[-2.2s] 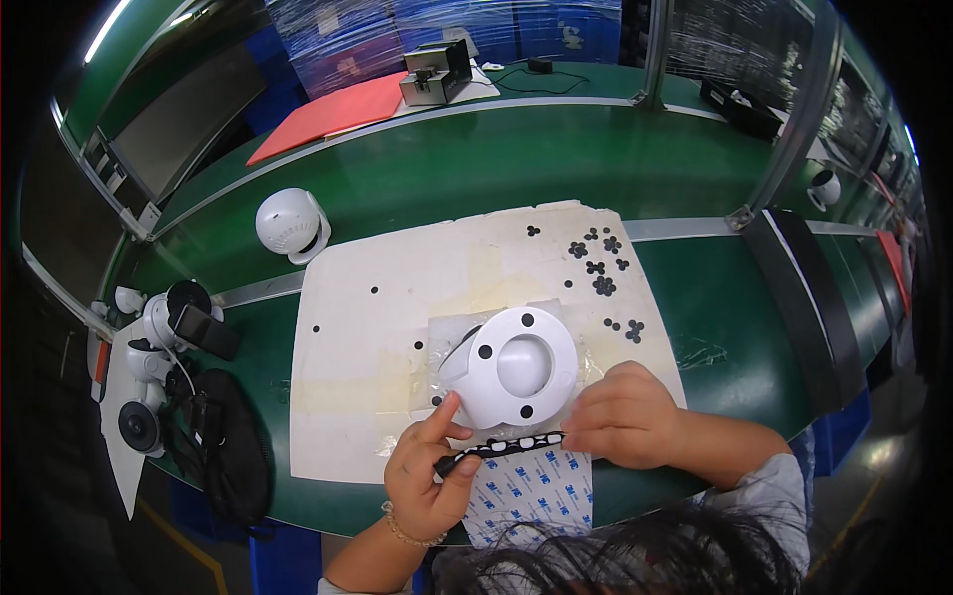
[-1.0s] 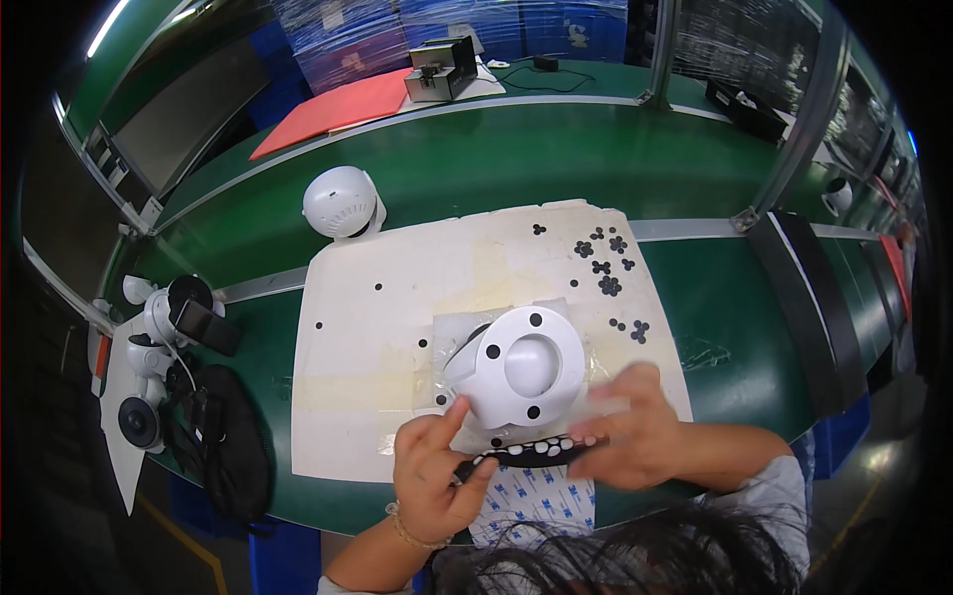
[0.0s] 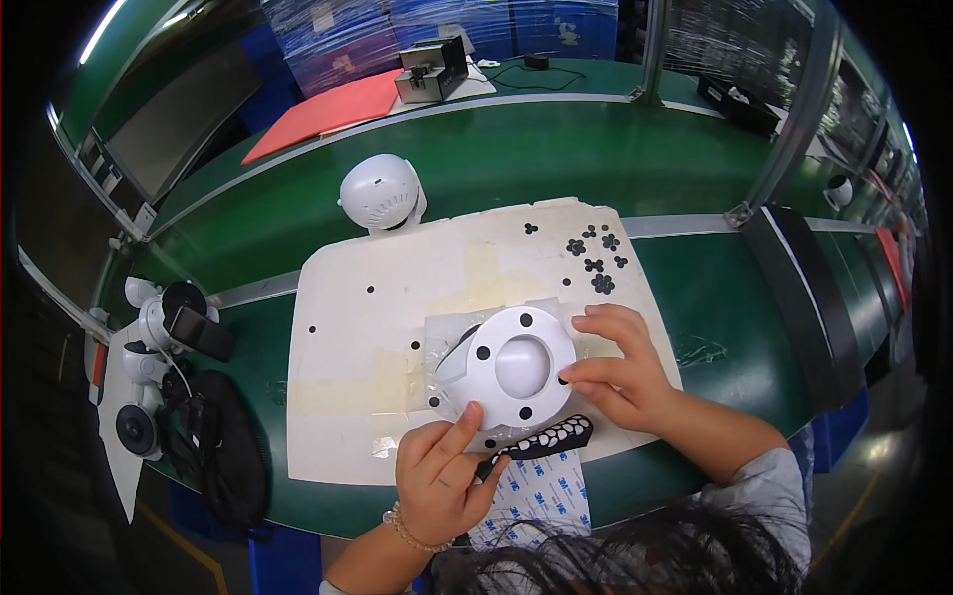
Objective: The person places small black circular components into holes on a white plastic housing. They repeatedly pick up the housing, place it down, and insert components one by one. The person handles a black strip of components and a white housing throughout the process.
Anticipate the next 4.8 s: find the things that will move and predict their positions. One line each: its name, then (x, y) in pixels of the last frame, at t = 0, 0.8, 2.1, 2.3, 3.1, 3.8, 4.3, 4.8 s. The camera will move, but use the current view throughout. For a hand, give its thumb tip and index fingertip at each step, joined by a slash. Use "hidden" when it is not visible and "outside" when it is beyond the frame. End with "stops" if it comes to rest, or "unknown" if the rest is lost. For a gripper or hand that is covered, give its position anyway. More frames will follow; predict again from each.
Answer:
white plastic camera housing: (506, 366) (631, 155) (789, 180) stops
white plastic camera housing: (381, 193) (381, 193) (496, 360) (500, 369) stops
black strip of adhesive pads: (537, 447) (541, 451) (541, 451) (540, 453) (528, 457) (503, 467) (499, 473) (555, 454)
right hand: (578, 388)/(568, 370) (623, 204)/(618, 190) (559, 320)/(545, 322) (549, 348)/(549, 335) (548, 471)/(535, 437) (540, 475)/(516, 459) (530, 504)/(498, 499) (567, 332)/(555, 260)

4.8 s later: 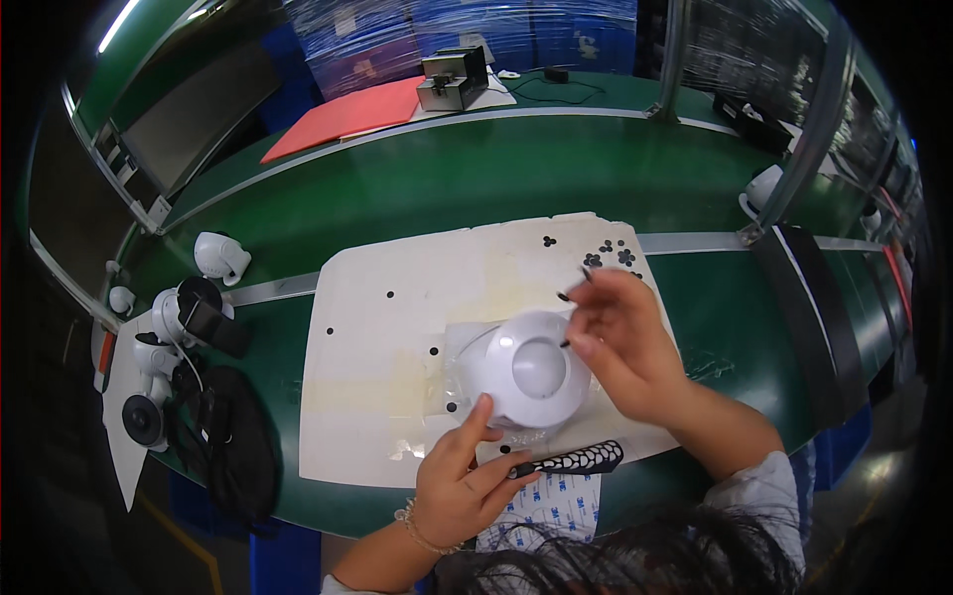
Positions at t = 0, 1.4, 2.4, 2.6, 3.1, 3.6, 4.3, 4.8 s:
black strip of adhesive pads: (567, 461) (563, 463) (564, 463) (565, 464) (565, 462) (557, 464) (531, 474) (564, 458)
small black round pad: (563, 296) hidden (516, 369) stops
small black round pad: (585, 272) (548, 325) (524, 294) (523, 300) (548, 422) (542, 430) stops
left hand: (530, 473)/(521, 452) (516, 480)/(509, 467) (521, 481)/(516, 467) (521, 481)/(517, 464) stops
right hand: (585, 344)/(578, 274) (579, 366)/(553, 328) (534, 367)/(523, 296) (532, 371)/(524, 301) (562, 429)/(556, 417) (551, 433)/(549, 428) (544, 483)/(542, 471) (588, 406)/(586, 395)

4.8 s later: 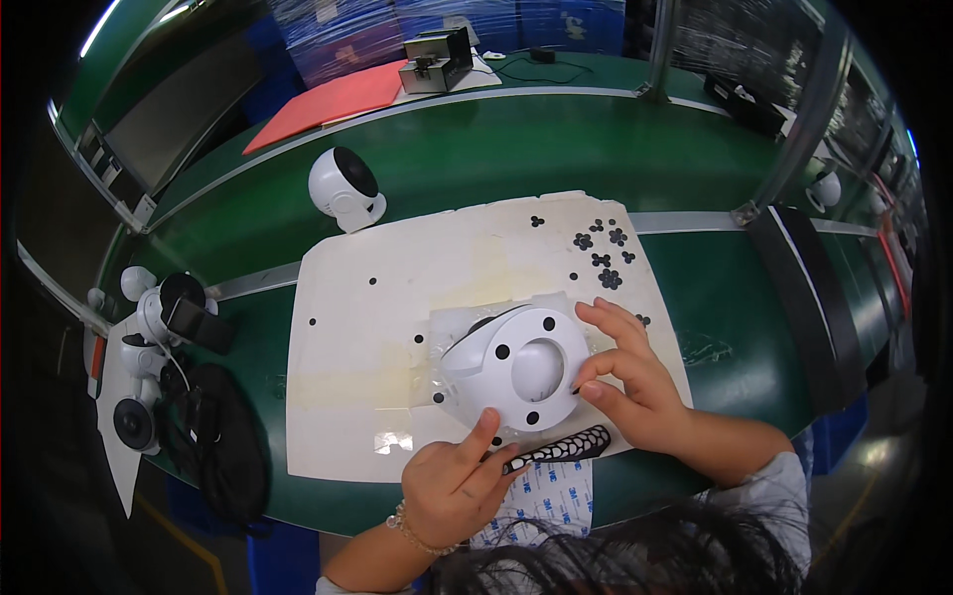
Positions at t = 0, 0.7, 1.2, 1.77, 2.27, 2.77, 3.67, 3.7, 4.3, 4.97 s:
white plastic camera housing: (515, 367) (515, 367) (569, 187) (757, 167) stops
white plastic camera housing: (345, 187) (345, 187) (345, 187) (345, 187) (461, 171) (505, 383) (511, 372) stops
black strip of adhesive pads: (558, 449) (558, 450) (561, 456) (568, 457) (569, 459) (566, 462) (535, 471) (538, 472) (524, 464) (513, 463)
left hand: (505, 468)/(509, 450) (503, 467)/(506, 449) (514, 478)/(519, 455) (529, 486)/(537, 455) (533, 488)/(539, 458) (536, 495)/(526, 458) (519, 486)/(515, 462) (516, 486)/(511, 462) (501, 472)/(491, 469) (511, 474)/(504, 463)
right hand: (582, 394)/(580, 383) (593, 371)/(578, 337) (598, 217)/(592, 200) (488, 223)/(488, 208) (505, 169)/(514, 180) (478, 387)/(498, 347) (551, 488)/(532, 452) (550, 489)/(533, 453) (556, 484)/(545, 470) (538, 484)/(513, 461)

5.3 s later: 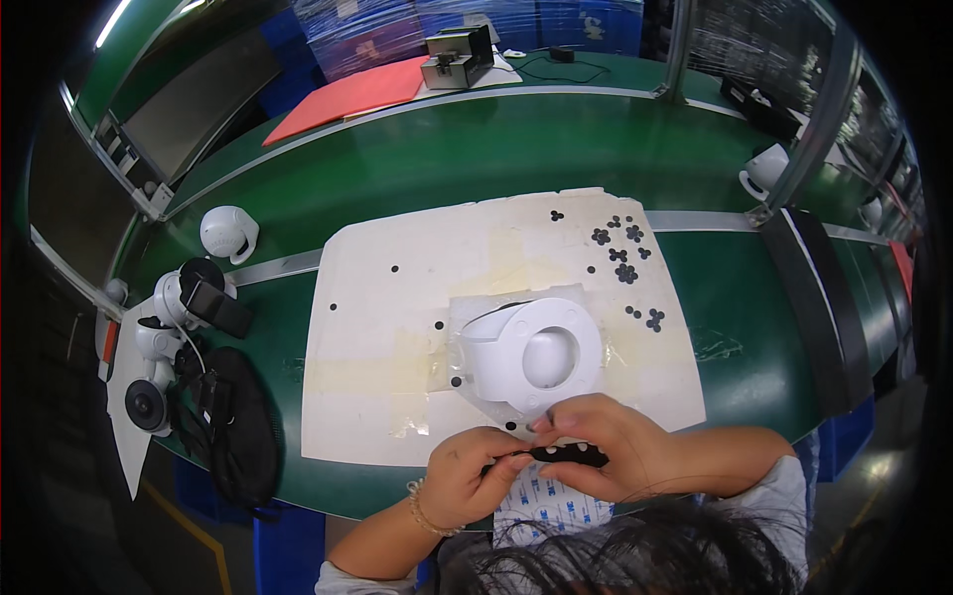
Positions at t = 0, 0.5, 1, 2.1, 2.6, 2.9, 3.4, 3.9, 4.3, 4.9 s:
black strip of adhesive pads: (554, 452) (543, 463) (579, 440) (577, 438) (565, 437) (558, 439) (565, 437) (571, 436) (548, 450) (534, 451)
small black round pad: hidden hidden (576, 263) (520, 333) stops
small black round pad: hidden hidden (599, 239) (530, 270) (546, 399) (541, 401) (533, 404) stops
right hand: (552, 469)/(535, 426) (566, 474)/(534, 449) (585, 329)/(600, 235) (543, 339)/(528, 276) (567, 403)/(561, 393) unknown

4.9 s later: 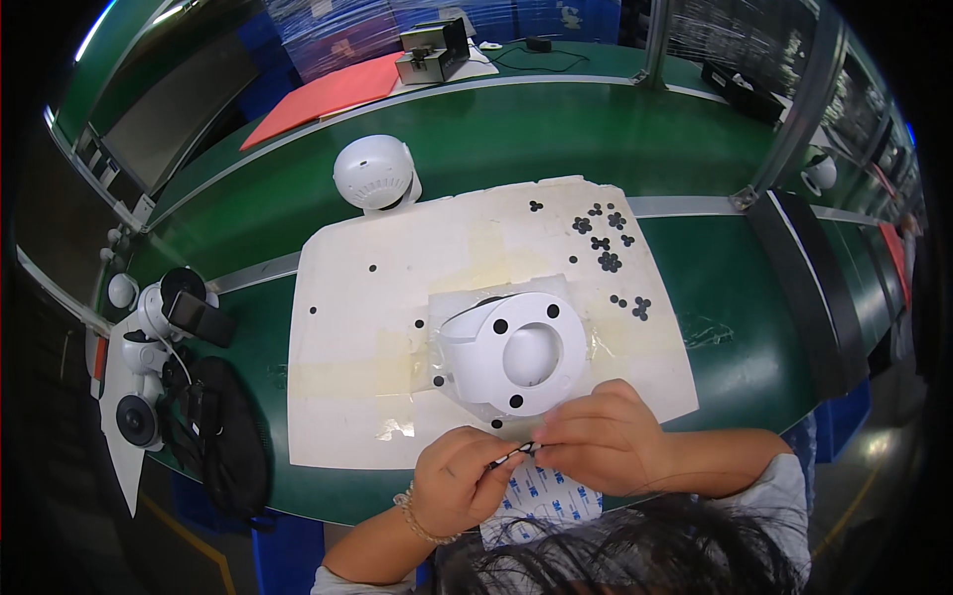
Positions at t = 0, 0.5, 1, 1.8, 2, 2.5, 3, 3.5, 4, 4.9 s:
white plastic camera housing: (512, 354) (512, 354) (512, 354) (621, 130) (639, 140) (793, 151) stops
white plastic camera housing: (375, 174) (375, 174) (375, 174) (375, 174) (375, 174) (516, 116) (495, 248) (512, 341) stops
black strip of adhesive pads: (523, 449) (564, 433) (559, 430) (572, 440) (574, 438) (566, 440) (566, 440) (556, 440) (529, 453) (557, 444)
left hand: (517, 457)/(510, 445) (515, 450)/(513, 441) (510, 443)/(506, 438) (523, 458)/(527, 442) (528, 461)/(538, 441) (536, 462)/(533, 431) (538, 462)/(529, 439) (525, 461)/(517, 438) (525, 465)/(518, 452) (525, 463)/(508, 463)
right hand: (554, 460)/(545, 452) (577, 385)/(577, 375) (581, 395)/(582, 378) (618, 181)/(616, 174) (634, 184)/(634, 183) (486, 173)/(500, 157) (565, 198)/(557, 201) (574, 438)/(574, 395) (554, 462)/(541, 442) (550, 465)/(535, 428)

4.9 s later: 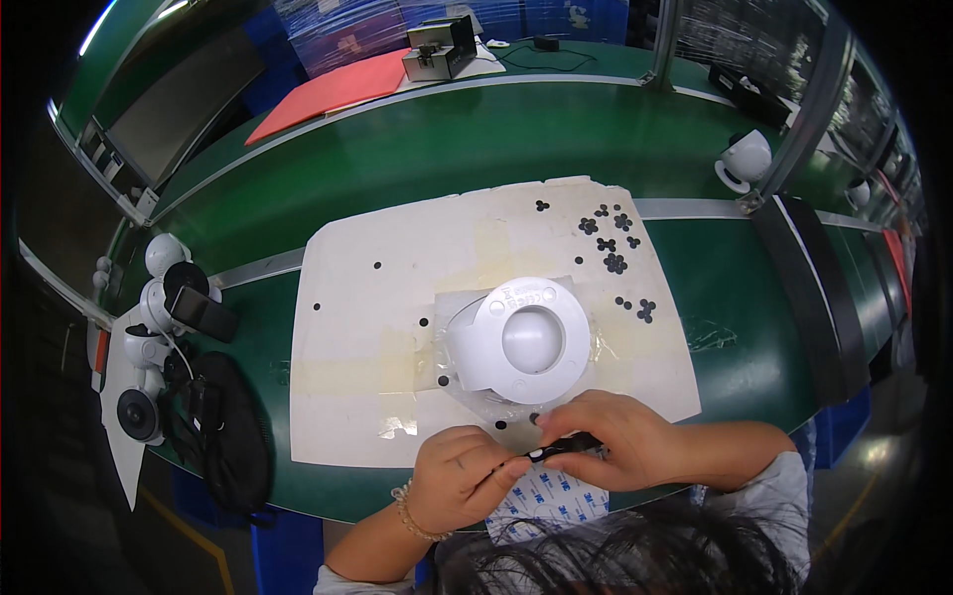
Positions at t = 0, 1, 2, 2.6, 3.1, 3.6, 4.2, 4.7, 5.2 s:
black strip of adhesive pads: (560, 446) (539, 449) (559, 435) (556, 431) (557, 431) (555, 431) (552, 431) (549, 432) (565, 445)
small black round pad: hidden hidden (557, 246) (563, 274) (514, 327) (504, 336) stops
small black round pad: hidden hidden (577, 205) (589, 236) (519, 240) (518, 279) (540, 403) (535, 403) (529, 405)
left hand: (527, 465)/(510, 464) (528, 466)/(526, 451) (515, 451)/(513, 442) (513, 449)/(511, 439) (513, 449)/(513, 438) (515, 450)/(512, 439) (511, 448)/(517, 436) (514, 444)/(508, 437) (514, 453)/(512, 444)
right hand: (552, 468)/(538, 430) (546, 464)/(533, 436) (572, 302)/(572, 206) (575, 318)/(584, 235) (532, 331)/(519, 246) (531, 338)/(510, 285) (549, 402)/(547, 400) (546, 408)/(544, 396) (565, 463)/(558, 425)

